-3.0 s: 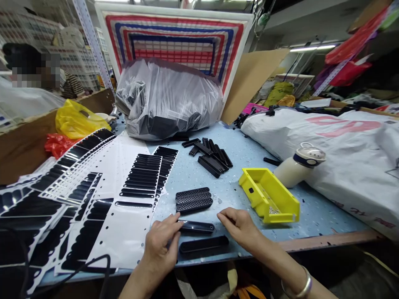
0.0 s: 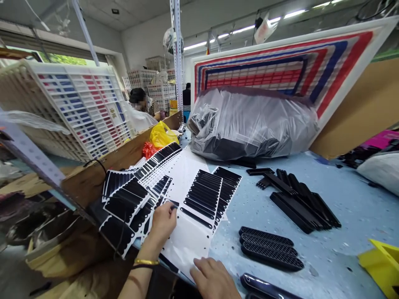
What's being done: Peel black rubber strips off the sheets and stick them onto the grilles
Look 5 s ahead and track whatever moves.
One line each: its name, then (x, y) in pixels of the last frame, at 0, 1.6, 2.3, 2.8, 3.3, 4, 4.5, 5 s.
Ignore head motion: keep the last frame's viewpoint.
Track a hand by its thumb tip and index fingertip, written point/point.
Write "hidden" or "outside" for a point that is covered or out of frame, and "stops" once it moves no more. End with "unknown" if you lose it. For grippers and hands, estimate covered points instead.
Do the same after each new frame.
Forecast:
white backing sheet of black strips: (196, 218) (193, 255) (192, 245) (196, 226) stops
black rubber strip: (196, 218) (192, 260) (179, 237) (173, 225) (301, 296) (284, 259) (316, 265) (302, 278)
black rubber strip: (199, 209) (193, 243) hidden hidden (197, 222) stops
black oblong plastic grille: (272, 257) (272, 257) (272, 257) (272, 257) (272, 257) (272, 260) (271, 263) (268, 270)
left hand: (174, 210)/(177, 208) (175, 268)/(176, 264) (194, 268)/(197, 263) (172, 227)/(175, 217) (272, 261)/(254, 264) (282, 247)/(263, 249) (248, 257)/(242, 252) (247, 262)/(249, 267)
right hand: (192, 279)/(190, 274) outside (195, 254)/(196, 266) (291, 253)/(282, 243) outside (298, 266)/(288, 265) (325, 275)/(317, 274) (306, 283)/(302, 284)

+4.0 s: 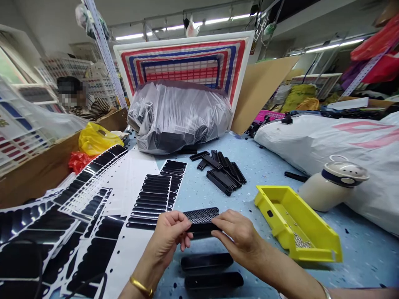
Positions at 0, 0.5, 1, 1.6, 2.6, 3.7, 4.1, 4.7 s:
black rubber strip: (203, 228) (228, 219) (222, 234) (202, 236) stops
black oblong plastic grille: (202, 230) (204, 231) (203, 238) (203, 242) (200, 242) stops
left hand: (196, 220)/(188, 227) (186, 237)/(181, 234) (185, 241)/(186, 246) (185, 243)/(190, 239) (185, 242)/(190, 239) (186, 242)/(190, 237) (184, 242)/(190, 236) (186, 244)/(192, 240)
right hand: (214, 227)/(209, 230) (232, 224)/(229, 225) (224, 235)/(222, 237) (215, 236)/(208, 240) (211, 236)/(210, 244) (211, 235)/(213, 248) (212, 235)/(213, 249) (213, 237)/(212, 246)

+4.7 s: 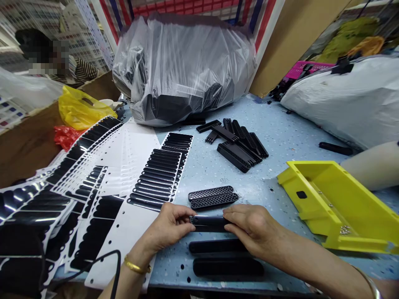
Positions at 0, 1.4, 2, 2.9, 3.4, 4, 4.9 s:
left hand: (194, 228)/(201, 223) (195, 223)/(199, 219) (197, 218)/(195, 223) (199, 217)/(198, 226) (199, 219)/(199, 227) (201, 220)/(199, 226) (192, 216)/(194, 225)
right hand: (228, 222)/(225, 231) (226, 222)/(225, 231) (226, 222)/(224, 230) (226, 224)/(219, 226) (227, 225)/(219, 226) (225, 224)/(219, 223) (286, 242)/(279, 245)

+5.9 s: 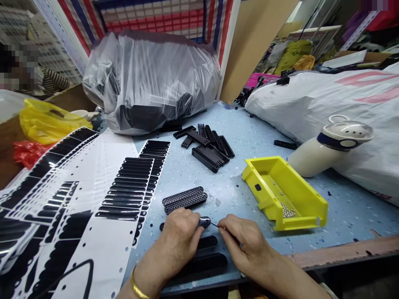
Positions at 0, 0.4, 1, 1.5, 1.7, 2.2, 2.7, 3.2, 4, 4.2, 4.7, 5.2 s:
black rubber strip: (199, 222) (201, 224) (200, 223) (201, 224) (202, 224) (201, 224) (188, 225) (181, 227) (185, 225) (186, 225) (181, 227) (184, 228)
black oblong plastic grille: (201, 225) (202, 227) (201, 227) (202, 227) (202, 227) (202, 226) (188, 231) (181, 232) (185, 231) (186, 231) (181, 232) (184, 234)
thin black pick tool: (218, 226) (214, 221) (210, 220) hidden hidden hidden hidden hidden hidden hidden hidden hidden
left hand: (198, 226)/(198, 232) (198, 228)/(199, 235) (199, 229)/(200, 235) (201, 229)/(203, 235) (202, 229)/(202, 236) (202, 229)/(201, 237) (181, 227)/(190, 234) (169, 229)/(181, 229) stops
right hand: (224, 226)/(218, 236) (224, 221)/(219, 236) (222, 221)/(218, 235) (213, 221)/(215, 229) (214, 220)/(215, 229) (221, 215)/(219, 221) (206, 221)/(210, 227) (202, 218)/(210, 229) (209, 219)/(218, 230) (209, 220)/(218, 230) (216, 209)/(224, 226) (206, 212)/(219, 230)

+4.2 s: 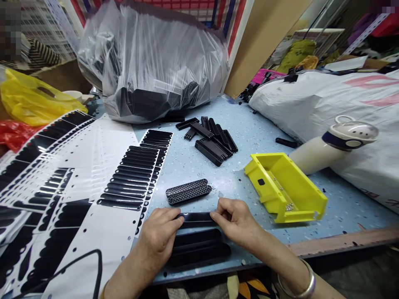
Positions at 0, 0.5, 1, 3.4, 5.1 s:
white backing sheet of black strips: (117, 210) (117, 210) (117, 210) (123, 251) (118, 192)
black rubber strip: (118, 203) (118, 203) (118, 203) (129, 242) (183, 193)
left hand: (174, 220)/(187, 220) (174, 221)/(187, 221) (174, 220)/(187, 220) (88, 277)/(104, 258) (154, 198)/(152, 205)
right hand: (214, 212)/(223, 221) (222, 202)/(229, 218) (211, 204)/(223, 221) (134, 274)/(118, 274) (229, 207)/(225, 198)

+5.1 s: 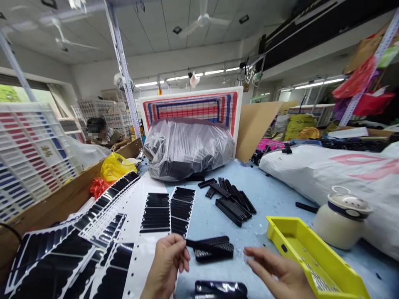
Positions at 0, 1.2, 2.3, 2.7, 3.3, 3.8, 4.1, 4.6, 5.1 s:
black rubber strip: (207, 248) (226, 249) (208, 260) stops
black oblong plastic grille: (214, 253) (212, 257) (209, 266) stops
left hand: (190, 240)/(186, 250) (192, 263)/(196, 269) (196, 268)/(201, 262) (196, 268)/(201, 262) (196, 269)/(200, 262) (198, 252)/(196, 261) (198, 253)/(198, 260) stops
right hand: (244, 260)/(241, 253) (228, 251)/(225, 253) (218, 255)/(213, 259) (218, 255)/(216, 265) (219, 257)/(220, 271) (218, 257)/(218, 270) (218, 258)/(220, 272) (219, 259)/(218, 271) (219, 261)/(220, 272)

